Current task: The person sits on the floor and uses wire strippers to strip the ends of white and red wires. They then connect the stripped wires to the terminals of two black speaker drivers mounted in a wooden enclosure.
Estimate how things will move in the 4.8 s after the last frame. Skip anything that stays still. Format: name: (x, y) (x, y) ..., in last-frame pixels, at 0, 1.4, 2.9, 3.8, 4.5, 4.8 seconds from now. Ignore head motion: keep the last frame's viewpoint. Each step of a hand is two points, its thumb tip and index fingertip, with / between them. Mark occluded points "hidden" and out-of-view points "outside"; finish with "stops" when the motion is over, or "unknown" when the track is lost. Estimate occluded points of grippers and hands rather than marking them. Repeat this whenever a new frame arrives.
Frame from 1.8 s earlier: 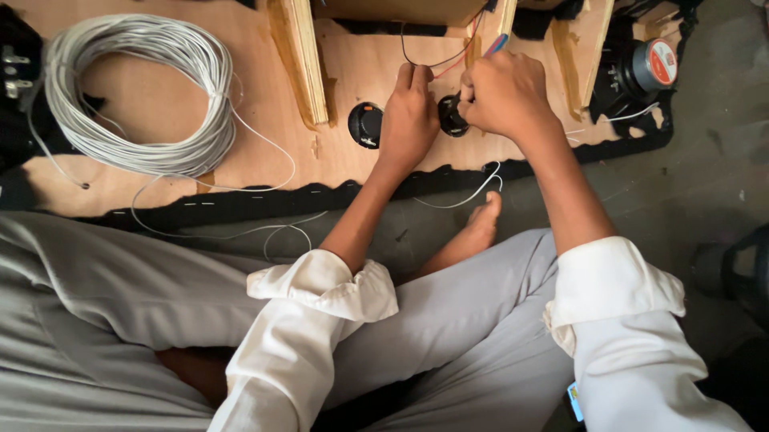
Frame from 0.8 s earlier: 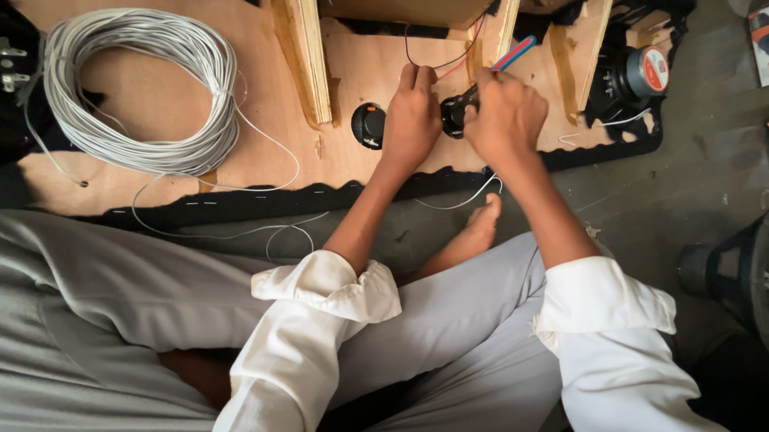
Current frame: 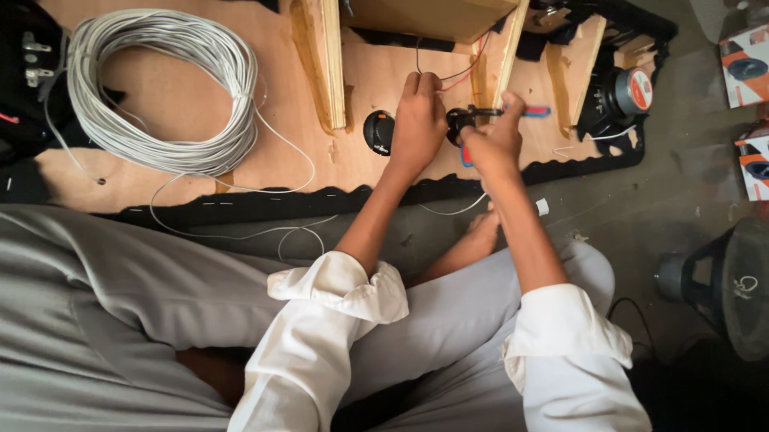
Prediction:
red and blue handled wire strippers: (483, 122) (475, 121) (547, 127) (511, 143) (443, 138) (423, 97)
left hand: (435, 95)/(438, 86) (431, 101)/(436, 90) (435, 104)/(452, 95) (377, 116)/(382, 119) (367, 72)/(373, 72) (357, 62)/(366, 62)
right hand: (467, 131)/(499, 99) (452, 130)/(480, 101) (557, 120)/(552, 124) (510, 130)/(509, 146) (456, 161)/(446, 125) (430, 116)/(417, 103)

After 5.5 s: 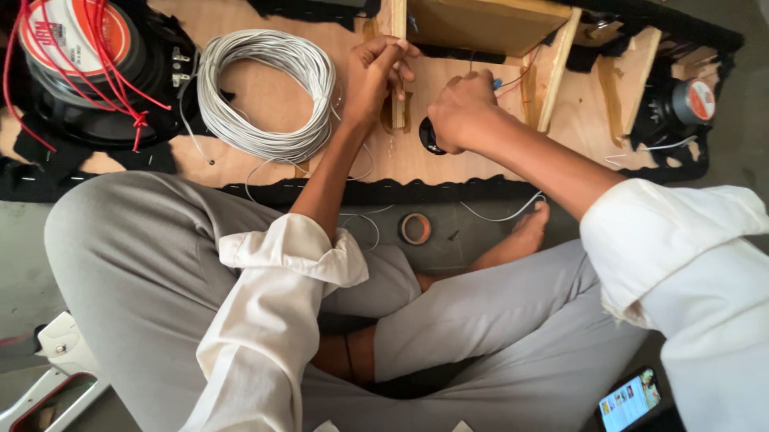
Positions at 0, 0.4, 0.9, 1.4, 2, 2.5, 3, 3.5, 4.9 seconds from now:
red and blue handled wire strippers: (463, 102) (451, 133) (449, 139) (436, 141) (419, 153) (464, 178) (487, 156) (487, 159) (457, 121)
left hand: (402, 43)/(414, 53) (408, 48)/(415, 57) (410, 46)/(416, 60) (408, 49)/(414, 63) (413, 54)/(415, 61) (422, 115)/(422, 91) (415, 117)/(423, 100) (417, 115)/(427, 98) (406, 116)/(400, 41)
right hand: (457, 138)/(453, 121) (458, 152)/(452, 126) (458, 156)/(458, 130) (429, 161)/(448, 138) (398, 146)/(404, 143) (457, 179)/(453, 180) (480, 162)/(478, 163) (480, 160)/(479, 161) (453, 122)/(457, 112)

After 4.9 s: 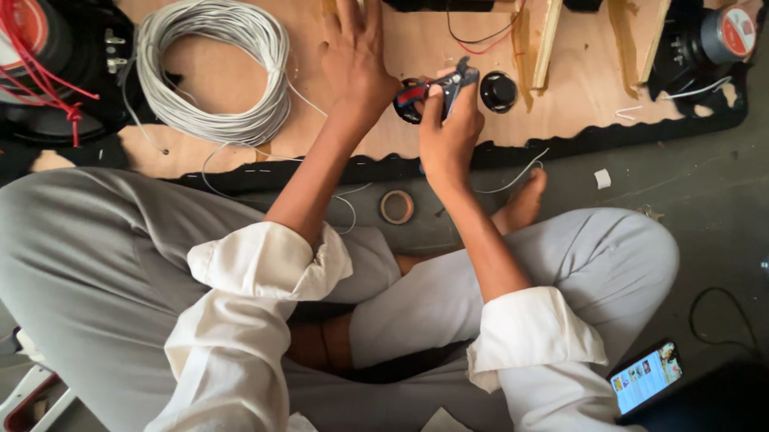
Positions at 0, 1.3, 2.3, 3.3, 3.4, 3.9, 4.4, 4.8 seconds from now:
red and blue handled wire strippers: (442, 88) (468, 75) (455, 70) (455, 67) (464, 64) (476, 75) (451, 65) (435, 98)
left hand: (390, 82)/outside (401, 97)/outside (397, 87)/outside (388, 83)/outside (392, 82)/outside (439, 28)/(429, 37) (427, 53)/(418, 62) outside
right hand: (437, 89)/(443, 76) (472, 69)/(480, 57) (449, 47)/(473, 44) (459, 62)/(462, 54) (475, 57)/(472, 52) (488, 65)/(477, 59) (498, 56)/(489, 48) (474, 66)/(459, 68)

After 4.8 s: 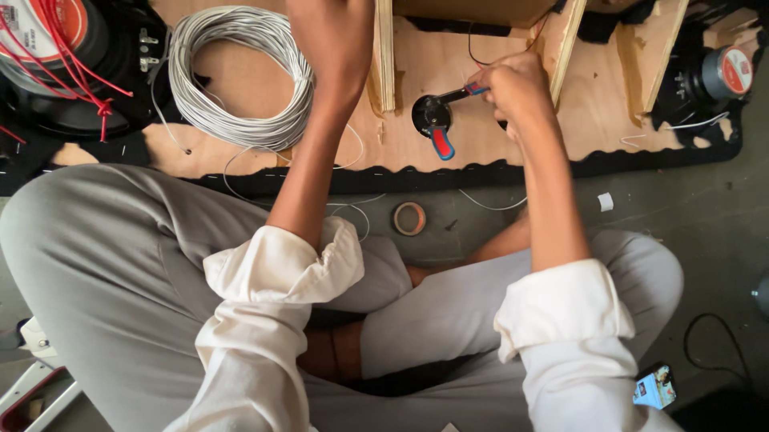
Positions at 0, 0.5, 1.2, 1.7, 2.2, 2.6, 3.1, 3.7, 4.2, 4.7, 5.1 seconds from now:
red and blue handled wire strippers: (447, 110) (452, 104) (450, 104) (450, 105) (458, 108) (450, 89) (455, 90) (446, 76) (446, 87) (444, 89) (515, 76)
left hand: outside outside (387, 2)/outside (386, 23)/outside (385, 25)/outside (395, 21)/outside (398, 31)/outside (395, 30)/outside (394, 30)/outside (395, 19)/outside (481, 29)/(492, 46)
right hand: (487, 82)/(472, 83) (458, 70)/(489, 41) (442, 106)/(474, 41) (425, 96)/(447, 33) (464, 113)/(471, 89) (450, 117)/(448, 95) (453, 113)/(450, 99) (434, 103)/(438, 93) (447, 110)/(442, 94) (436, 120)/(435, 100) (542, 97)/(532, 90)

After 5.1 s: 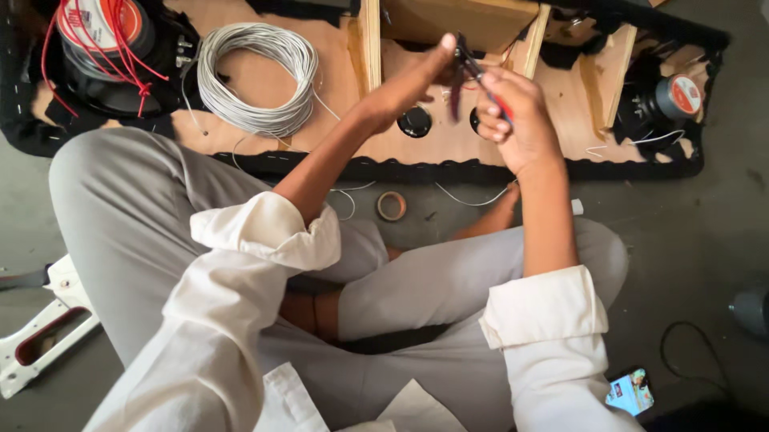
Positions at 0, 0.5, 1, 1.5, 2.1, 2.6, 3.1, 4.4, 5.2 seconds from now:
red and blue handled wire strippers: (471, 79) (451, 108) (431, 124) (606, 102) (532, 103) (490, 92) (498, 88) (444, 97) (463, 99)
loose length of white wire: (471, 204) (471, 204) (471, 204) (496, 209) (443, 170) (436, 169) (432, 171) (414, 161) (412, 165)
left hand: (445, 47)/(460, 66) (335, 91)/(328, 91) (340, 120)/(327, 121) (469, 216)/(483, 207) (463, 140)/(479, 138) (460, 99)/(454, 101) (441, 86)/(449, 92) (426, 63)/(423, 63) (457, 94)/(412, 86)
right hand: (486, 87)/(481, 85) (449, 137)/(446, 112) (437, 138)/(434, 116) (595, 109)/(602, 95) (518, 101)/(514, 104) (468, 93)/(469, 94) (475, 89)/(478, 85) (436, 104)/(437, 110) (450, 110)/(455, 118)

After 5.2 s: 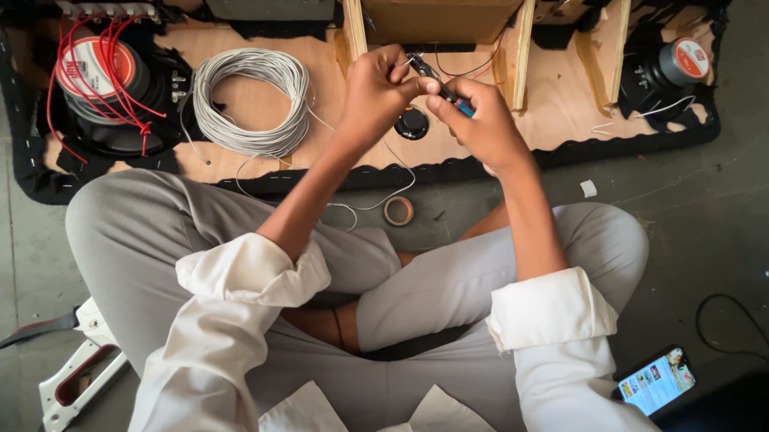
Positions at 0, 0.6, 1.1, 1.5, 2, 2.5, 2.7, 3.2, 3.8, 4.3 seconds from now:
red and blue handled wire strippers: (442, 90) (621, 91) (477, 65) (473, 68) (476, 63) (428, 94) (430, 94) (432, 88) (422, 92) (504, 113)
left hand: (435, 85)/(388, 85) (424, 63)/(419, 49) (432, 78)/(428, 63) (435, 83)/(433, 76) (424, 61)/(413, 69) (410, 52)/(404, 60) (413, 57)/(403, 68) (415, 57)/(405, 67) (422, 71)/(397, 84) (401, 57)/(395, 71)
right hand: (430, 103)/(438, 110) (630, 72)/(645, 62) (440, 75)/(461, 61) (436, 89)/(452, 72) (456, 82)/(465, 69) (421, 98)/(416, 106) (423, 93)/(420, 108) (422, 95)/(438, 110) (417, 92)/(420, 118) (503, 96)/(507, 102)

